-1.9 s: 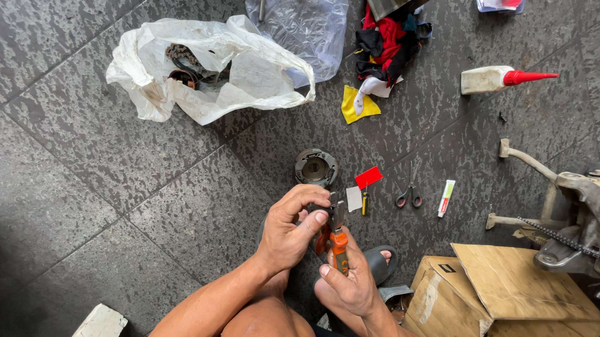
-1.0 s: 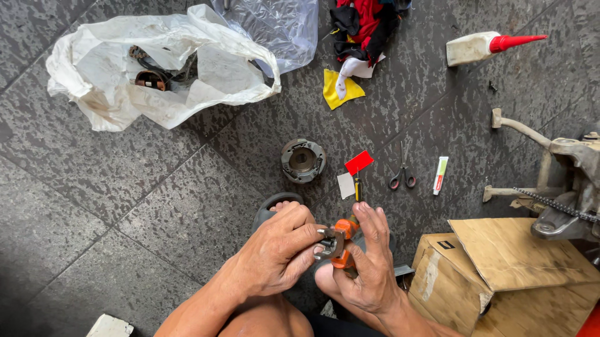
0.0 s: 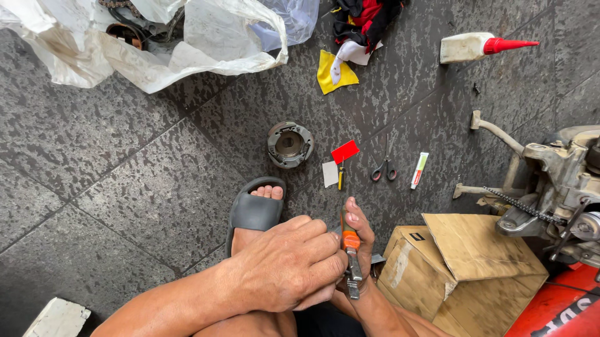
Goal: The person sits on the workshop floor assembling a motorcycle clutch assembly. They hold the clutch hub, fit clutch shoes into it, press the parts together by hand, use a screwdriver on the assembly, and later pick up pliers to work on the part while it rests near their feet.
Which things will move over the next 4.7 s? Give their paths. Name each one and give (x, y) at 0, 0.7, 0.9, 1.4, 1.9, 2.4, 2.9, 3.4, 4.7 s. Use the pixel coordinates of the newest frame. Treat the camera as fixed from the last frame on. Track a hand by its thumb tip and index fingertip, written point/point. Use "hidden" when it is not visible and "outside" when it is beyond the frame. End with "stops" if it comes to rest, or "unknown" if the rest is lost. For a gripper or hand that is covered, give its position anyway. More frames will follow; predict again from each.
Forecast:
orange-handled pliers: (352, 251) (349, 253) (352, 255) (322, 216) (316, 206) (311, 205) (313, 201) (313, 201) hidden
round metal clutch assembly: (290, 145) (290, 145) (290, 145) (290, 145) (290, 145) (290, 145) (290, 145) (292, 145) (341, 183)
left hand: (332, 288)/(333, 266) (331, 285)/(330, 266) (337, 287)/(328, 270) (328, 195)/(328, 196) (327, 184)/(325, 185) (319, 188)/(316, 193) (303, 184)/(299, 194) (299, 121)/(286, 102) (333, 199)/(334, 171)
right hand: (320, 247)/(350, 221) (324, 248)/(342, 232) (325, 257)/(347, 235) (300, 218)/(304, 203) (303, 225)/(293, 198) (311, 201)/(318, 180) (309, 207)/(314, 206) (299, 123)/(304, 114) (351, 196)/(358, 188)

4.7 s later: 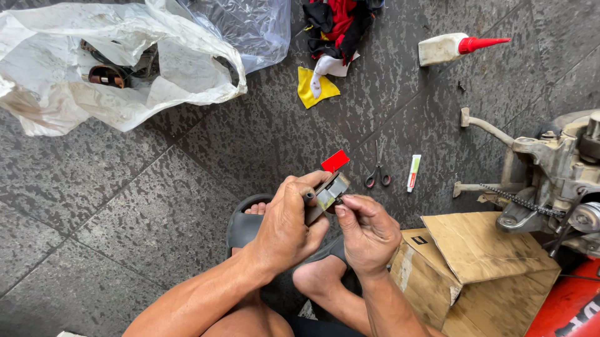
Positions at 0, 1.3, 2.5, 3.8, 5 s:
orange-handled pliers: hidden hidden hidden (337, 227) (350, 243)
round metal clutch assembly: (325, 197) (339, 207) (331, 215) (285, 164) (285, 164)
short black rubber hose: (308, 196) (329, 242) (310, 214) (314, 213) (315, 228)
left hand: (322, 212)/(317, 186) (334, 228)/(326, 227) (330, 221)/(313, 206) (311, 217)/(319, 208) (317, 232)/(316, 231)
right hand: (341, 207)/(346, 198) (358, 223)/(352, 229) (340, 219)/(349, 198) (339, 248)/(335, 225) (350, 265)/(343, 249)

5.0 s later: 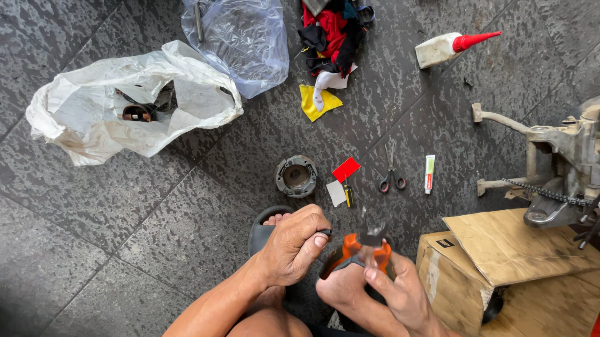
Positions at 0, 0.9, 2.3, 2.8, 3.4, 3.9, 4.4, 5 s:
orange-handled pliers: (366, 248) (360, 271) (334, 253) (320, 235) (303, 238) stops
short black rubber hose: (324, 233) hidden hidden hidden hidden (279, 198) (274, 181) (274, 176)
left hand: (326, 237)/(326, 236) (336, 276)/(343, 265) (331, 238)/(325, 241) (321, 226)/(318, 233) (321, 293)/(308, 300) (293, 193)/(279, 203) (289, 170)/(275, 176) (290, 162)/(277, 168)
right hand: (368, 270)/(361, 255) (328, 283)/(358, 265) (330, 260)/(335, 246) (317, 242)/(318, 223) (340, 304)/(344, 301) (330, 189)/(327, 179) (307, 163)/(309, 157) (303, 164)/(304, 157)

